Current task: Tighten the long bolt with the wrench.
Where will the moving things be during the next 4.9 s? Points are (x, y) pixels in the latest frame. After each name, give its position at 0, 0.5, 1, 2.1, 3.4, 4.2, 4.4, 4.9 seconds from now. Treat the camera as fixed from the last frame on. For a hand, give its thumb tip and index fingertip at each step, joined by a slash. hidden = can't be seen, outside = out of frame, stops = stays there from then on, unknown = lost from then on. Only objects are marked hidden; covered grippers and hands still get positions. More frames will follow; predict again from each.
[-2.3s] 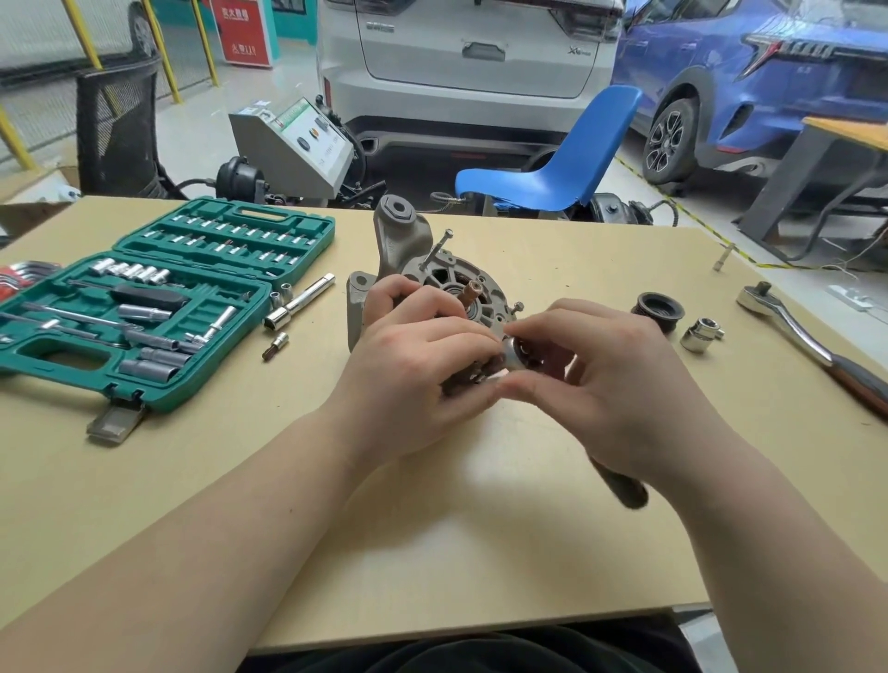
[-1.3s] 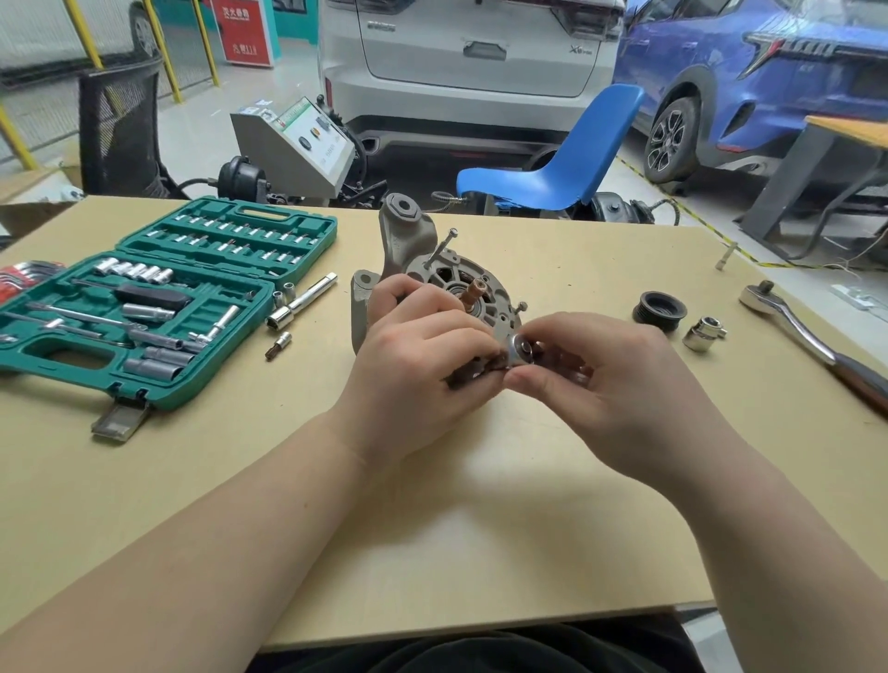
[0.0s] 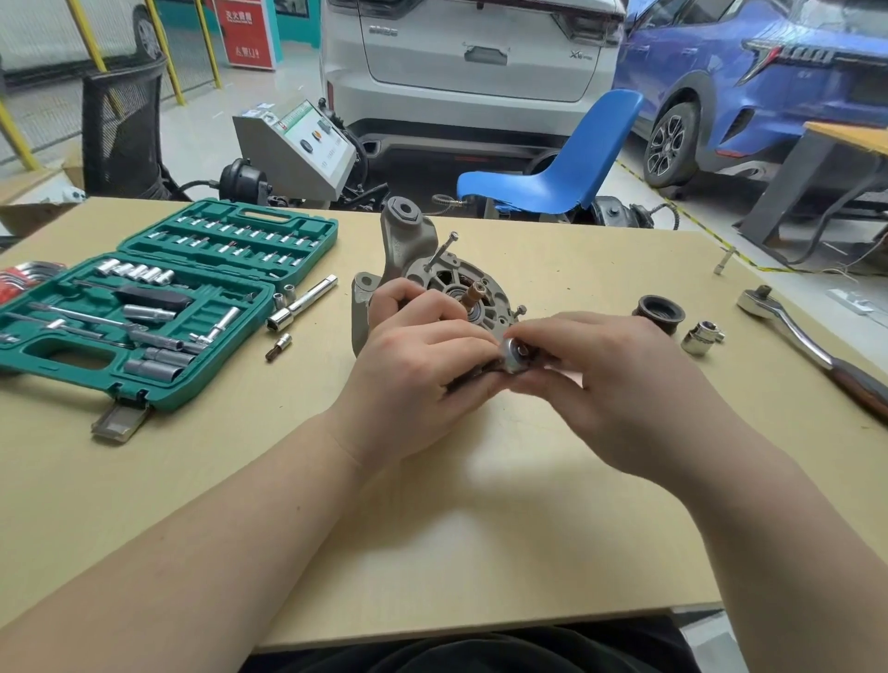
small ratchet wrench with dark handle: (519, 351) (516, 353) (514, 354) (511, 354) (520, 349) (553, 422) (521, 358) (509, 351)
right hand: (510, 370)/(508, 353) (519, 365)/(500, 336) (502, 377)/(497, 354) (501, 372)/(495, 347) (518, 372)/(520, 349) (515, 383)/(533, 375) (516, 381)/(527, 365) (497, 376)/(514, 365)

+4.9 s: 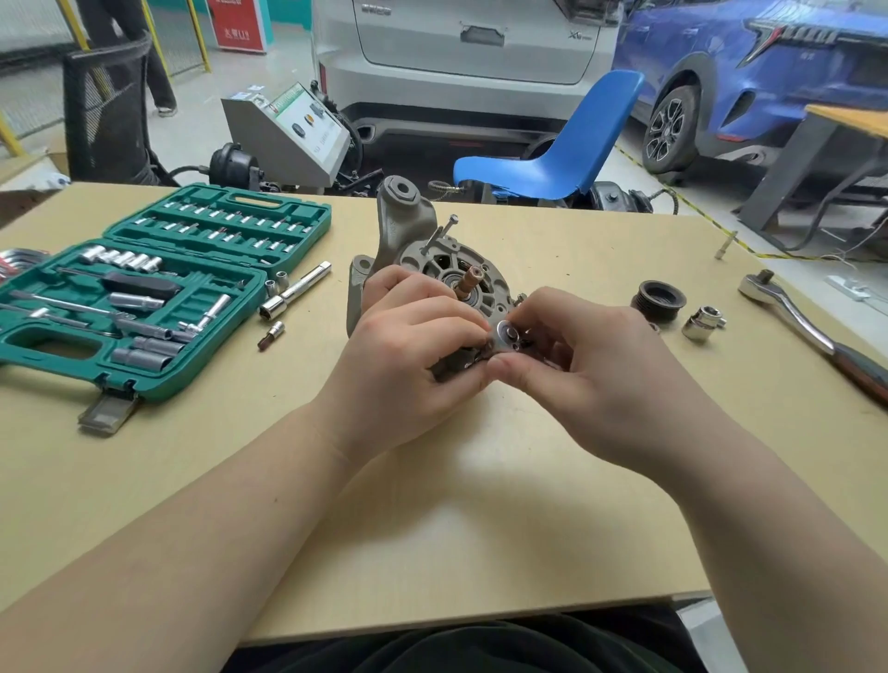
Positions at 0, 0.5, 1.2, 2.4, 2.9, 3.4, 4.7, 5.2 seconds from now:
small ratchet wrench with dark handle: (508, 336) (508, 340) (505, 351) (500, 331) (530, 420) (508, 415) (544, 402) (510, 326)
left hand: (495, 349)/(471, 344) (491, 347)/(474, 346) (481, 342)/(466, 348) (479, 331)/(463, 324) (485, 326)/(473, 320) stops
right hand: (496, 362)/(513, 351) (499, 360)/(495, 342) (476, 372)/(512, 367) (473, 350)/(506, 328) (472, 350)/(519, 345) (468, 354)/(522, 351) (485, 342)/(516, 331) (491, 346)/(511, 332)

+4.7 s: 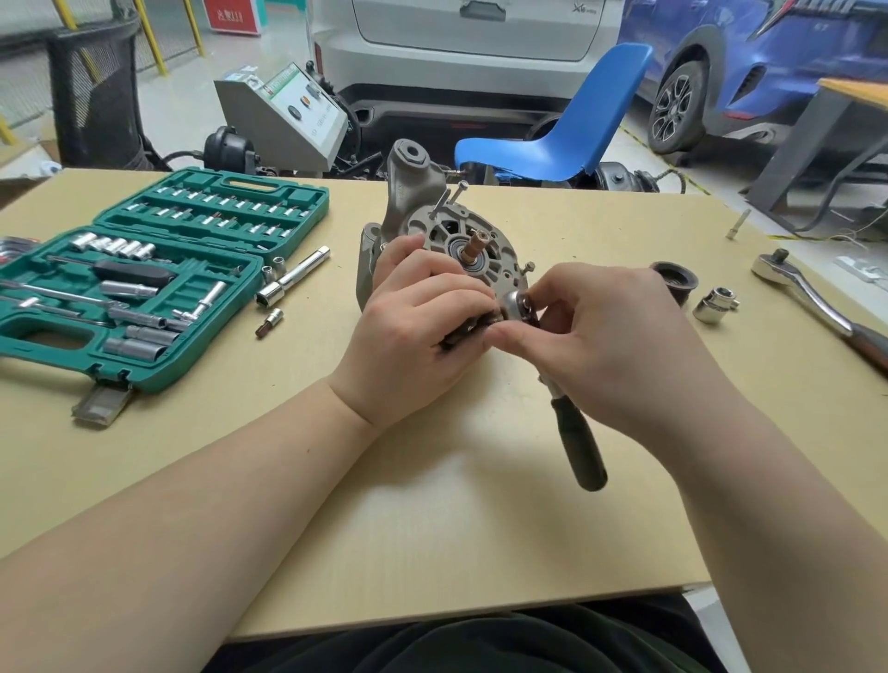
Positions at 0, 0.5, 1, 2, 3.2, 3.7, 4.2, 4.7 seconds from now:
small ratchet wrench with dark handle: (554, 389) (516, 309) (511, 302) (508, 300) stops
right hand: (491, 326)/(523, 314) (497, 330)/(518, 316) (496, 326)/(500, 302) (491, 320)/(499, 304) (491, 319)/(493, 303) (482, 315)/(510, 314) (490, 324)/(493, 309) (494, 322)/(479, 295)

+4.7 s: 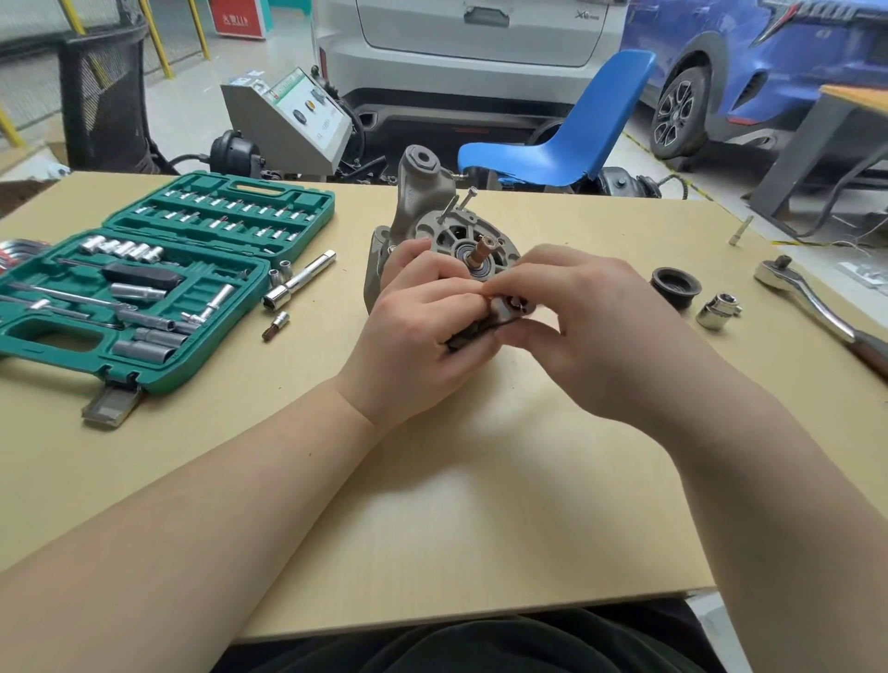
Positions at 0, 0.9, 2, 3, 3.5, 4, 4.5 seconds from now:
right hand: (500, 327)/(486, 300) (505, 332)/(493, 302) (503, 330)/(523, 312) (492, 333)/(500, 310) (503, 341)/(518, 314) (480, 339)/(505, 308) (487, 337)/(519, 326)

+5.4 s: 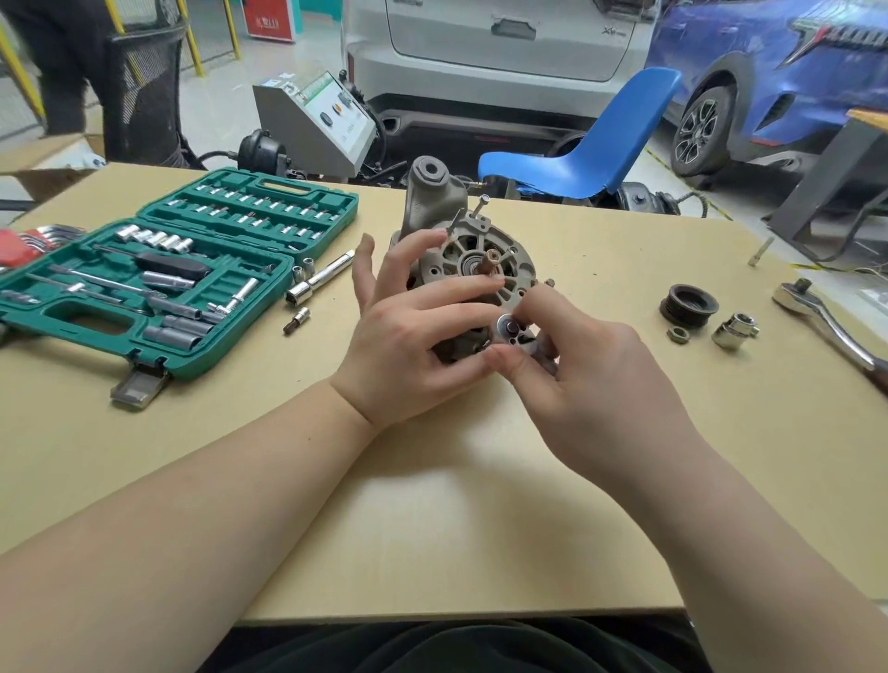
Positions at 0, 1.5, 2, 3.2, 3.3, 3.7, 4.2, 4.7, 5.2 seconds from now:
left hand: (504, 333)/(493, 320) (489, 338)/(485, 327) (489, 342)/(487, 327) (491, 341)/(486, 329) (494, 345)/(484, 331) (496, 346)/(485, 329) (495, 342)/(482, 331) stops
right hand: (495, 348)/(518, 336) (511, 339)/(512, 319) (493, 349)/(520, 334) (500, 337)/(502, 326) (485, 343)/(530, 344) (483, 342)/(524, 341) (481, 343)/(513, 333) (490, 340)/(500, 317) (485, 336)/(502, 318)

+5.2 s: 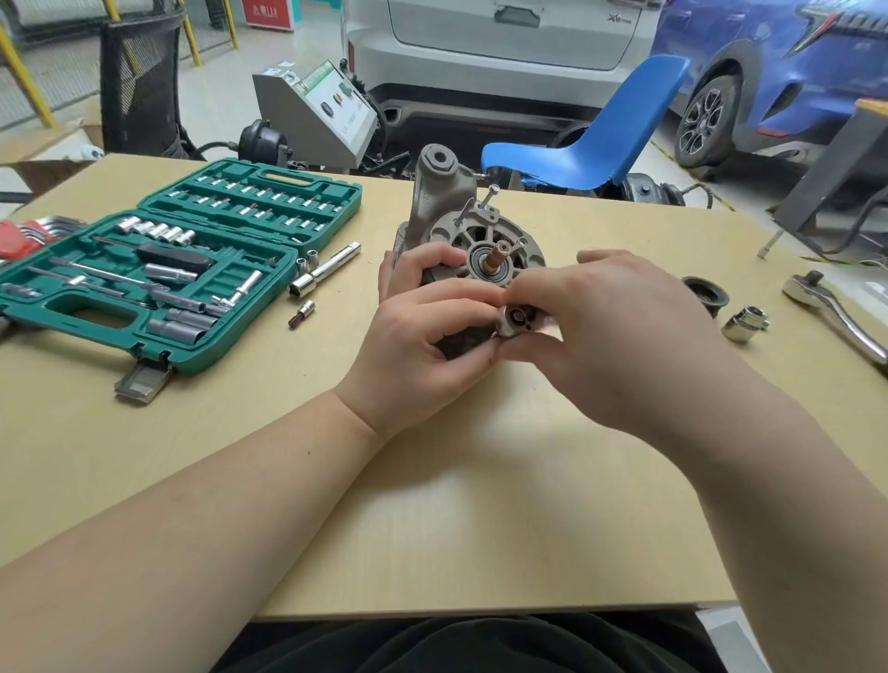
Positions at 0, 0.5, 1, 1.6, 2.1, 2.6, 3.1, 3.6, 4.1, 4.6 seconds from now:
small ratchet wrench with dark handle: (516, 319) (518, 324) (524, 320) (515, 327) (528, 324) (504, 325) (545, 416) (517, 323) (536, 411) (509, 324)
right hand: (497, 328)/(514, 310) (492, 333)/(538, 327) (497, 334)/(514, 320) (514, 356)/(505, 329) (511, 341)/(531, 338) (486, 347)/(514, 336) (493, 344)/(521, 336) (498, 338)/(530, 337) (483, 343)/(526, 343) (491, 340)/(527, 333)

